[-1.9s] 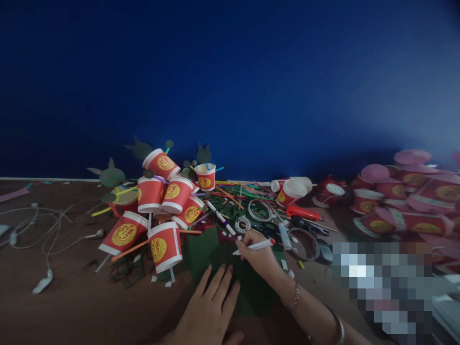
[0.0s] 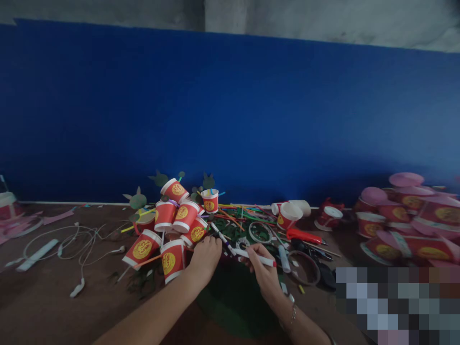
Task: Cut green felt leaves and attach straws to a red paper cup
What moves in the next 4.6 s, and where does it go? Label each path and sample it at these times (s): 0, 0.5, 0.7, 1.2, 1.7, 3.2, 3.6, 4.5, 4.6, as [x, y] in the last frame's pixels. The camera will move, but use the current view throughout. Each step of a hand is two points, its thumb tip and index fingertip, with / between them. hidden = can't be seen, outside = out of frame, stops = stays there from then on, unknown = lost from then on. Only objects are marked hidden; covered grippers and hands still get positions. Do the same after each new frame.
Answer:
white marker with red end: [254, 257] [252, 261] [253, 264] [240, 218] hidden hidden hidden hidden hidden
white marker with purple band: [228, 246] [228, 246] [228, 246] [228, 246] [228, 246] hidden hidden [255, 263] [257, 267]
left hand: [213, 247]/[218, 248] [225, 262]/[232, 261] [230, 268]/[233, 270] [234, 280]/[241, 272] [223, 259]/[226, 256] [216, 266]/[226, 237] [225, 257]/[231, 241] [233, 318]/[239, 300] [234, 318]/[241, 299]
right hand: [247, 248]/[248, 257] [243, 251]/[245, 262] [243, 254]/[244, 267] [241, 227]/[239, 215] [227, 234]/[228, 240] [241, 226]/[233, 217] [235, 247]/[224, 228] [238, 258]/[244, 267] [239, 261]/[246, 269]

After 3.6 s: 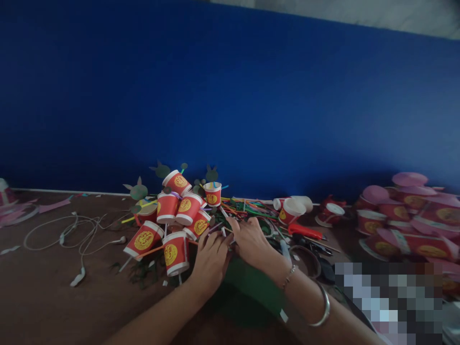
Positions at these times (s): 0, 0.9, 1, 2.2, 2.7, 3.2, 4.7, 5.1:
dark green felt sheet: [242, 290] [236, 279] stops
left hand: [228, 250]/[234, 235] [234, 308]/[240, 291] [235, 309]/[242, 291] stops
right hand: [238, 241]/[227, 221] [241, 251]/[247, 261] [241, 254]/[248, 262] [240, 257]/[246, 264] [242, 255]/[248, 263] [242, 256]/[248, 264] stops

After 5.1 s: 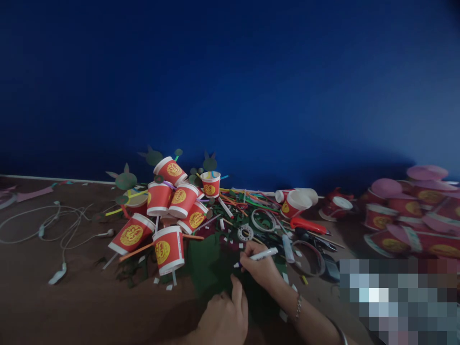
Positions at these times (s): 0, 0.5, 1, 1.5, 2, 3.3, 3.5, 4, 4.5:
white marker with purple band: [257, 256] [258, 256] [256, 256] [255, 256] [259, 252] [247, 254] stops
left hand: [235, 303]/[237, 286] [234, 303]/[238, 286] [234, 303]/[238, 286] [234, 303]/[238, 287] [233, 302]/[238, 285] [224, 313]/[222, 277] stops
right hand: [242, 254]/[248, 261] [242, 253]/[248, 261] [241, 251]/[246, 261] [238, 251]/[245, 261] [243, 249]/[249, 256] [229, 249]/[236, 258] stops

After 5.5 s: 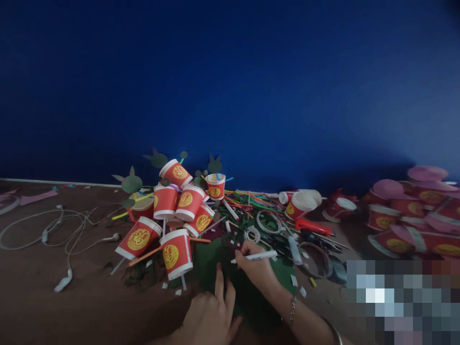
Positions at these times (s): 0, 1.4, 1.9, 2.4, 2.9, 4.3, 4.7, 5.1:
white marker with purple band: [255, 257] [255, 257] [254, 257] [254, 256] [253, 258] [254, 254] [266, 246] [248, 249]
left hand: [232, 317]/[229, 280] [233, 317]/[229, 280] [232, 318]/[229, 281] [231, 317]/[229, 281] [233, 317]/[229, 280] [232, 317]/[229, 280] [232, 320]/[233, 283] [234, 320]/[235, 288]
right hand: [236, 251]/[243, 260] [237, 252]/[243, 262] [236, 252]/[243, 262] [236, 252]/[242, 260] [235, 253]/[242, 262] [237, 250]/[243, 258] [244, 238]/[253, 248] [230, 239]/[232, 249]

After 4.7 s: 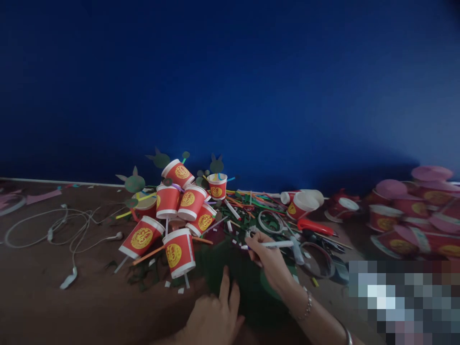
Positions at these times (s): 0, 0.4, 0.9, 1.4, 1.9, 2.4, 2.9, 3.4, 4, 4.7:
white marker with purple band: [268, 245] [250, 248] [250, 249] [244, 248] [244, 250] [243, 251] [245, 251] [246, 251] [243, 251] [252, 248]
right hand: [246, 238]/[255, 248] [232, 239]/[234, 248] [231, 246]/[232, 249] [227, 242]/[234, 250] [228, 246]/[234, 254] [228, 247]/[233, 255] [230, 245]/[235, 252] [232, 248]/[237, 254] [227, 247]/[232, 254] [236, 245]/[242, 253]

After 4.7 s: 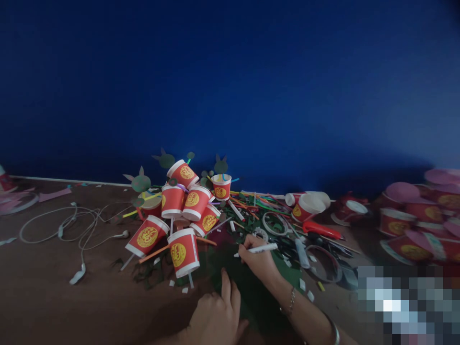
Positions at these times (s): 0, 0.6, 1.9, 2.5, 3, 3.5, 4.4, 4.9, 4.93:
right hand: [240, 246]/[246, 255] [239, 246]/[244, 255] [238, 248]/[244, 256] [236, 248]/[244, 254] [235, 243]/[242, 253] [231, 246]/[238, 255] [233, 246]/[241, 255] [240, 240]/[247, 249] [240, 242]/[247, 250]

